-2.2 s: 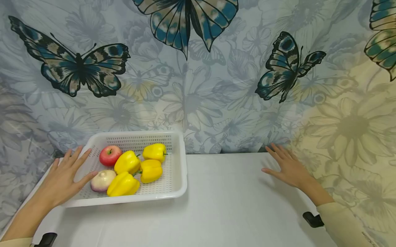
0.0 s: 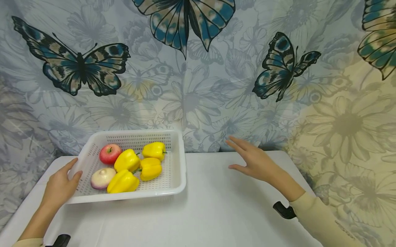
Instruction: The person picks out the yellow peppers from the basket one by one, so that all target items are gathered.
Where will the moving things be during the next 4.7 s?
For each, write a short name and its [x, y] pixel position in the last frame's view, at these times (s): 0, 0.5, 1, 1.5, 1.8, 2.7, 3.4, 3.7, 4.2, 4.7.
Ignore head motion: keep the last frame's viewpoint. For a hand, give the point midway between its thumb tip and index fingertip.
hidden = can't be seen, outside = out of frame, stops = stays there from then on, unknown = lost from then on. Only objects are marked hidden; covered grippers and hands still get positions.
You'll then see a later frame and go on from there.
right hand: [233, 155] [221, 151] [201, 151] [186, 153] [179, 155] [149, 163] [144, 174] [143, 172] [147, 170] [152, 164]

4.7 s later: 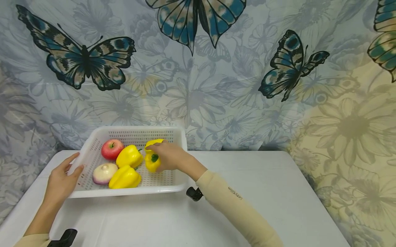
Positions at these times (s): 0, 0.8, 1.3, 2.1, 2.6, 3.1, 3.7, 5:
yellow bell pepper: [154, 161] [176, 152] [192, 144] [207, 154] [208, 159] stops
right hand: [155, 161] [176, 152] [195, 145] [210, 154] [210, 160] [212, 157] [207, 144] [171, 134]

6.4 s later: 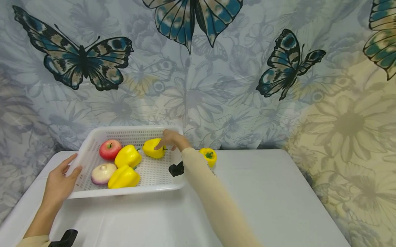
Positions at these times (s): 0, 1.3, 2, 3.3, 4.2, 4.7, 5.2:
yellow bell pepper: [154, 148] [152, 149] [153, 147] [163, 147] [209, 138] [227, 143] [231, 155]
right hand: [164, 142] [156, 146] [155, 145] [165, 147] [211, 139] [230, 144] [235, 154]

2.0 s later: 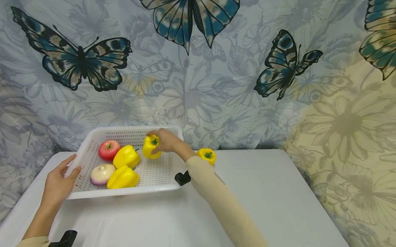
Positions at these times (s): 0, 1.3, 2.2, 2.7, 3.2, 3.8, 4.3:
yellow bell pepper: [152, 147] [162, 147] [208, 138] [226, 143] [229, 155] stops
right hand: [154, 145] [164, 147] [209, 139] [229, 144] [234, 154] stops

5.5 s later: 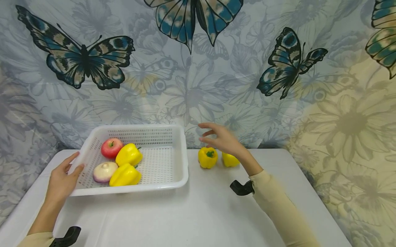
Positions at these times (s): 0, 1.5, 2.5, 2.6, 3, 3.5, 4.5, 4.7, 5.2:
yellow bell pepper: [126, 176] [126, 176] [125, 177] [124, 177] [126, 173] [137, 163] [161, 150] [167, 148] [180, 148]
right hand: [204, 133] [151, 163] [128, 171] [125, 172] [130, 168] [140, 160] [163, 149] [169, 147] [183, 148]

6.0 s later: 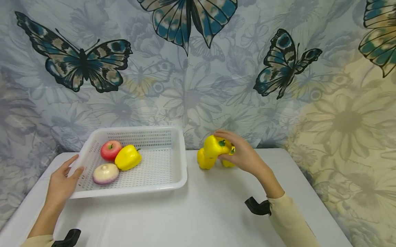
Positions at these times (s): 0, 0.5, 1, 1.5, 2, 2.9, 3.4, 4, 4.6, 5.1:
yellow bell pepper: [217, 146] [246, 144] [257, 152] [253, 156] stops
right hand: [221, 147] [252, 145] [262, 151] [259, 154] [258, 154] [252, 141] [243, 133] [228, 126] [212, 125] [197, 130]

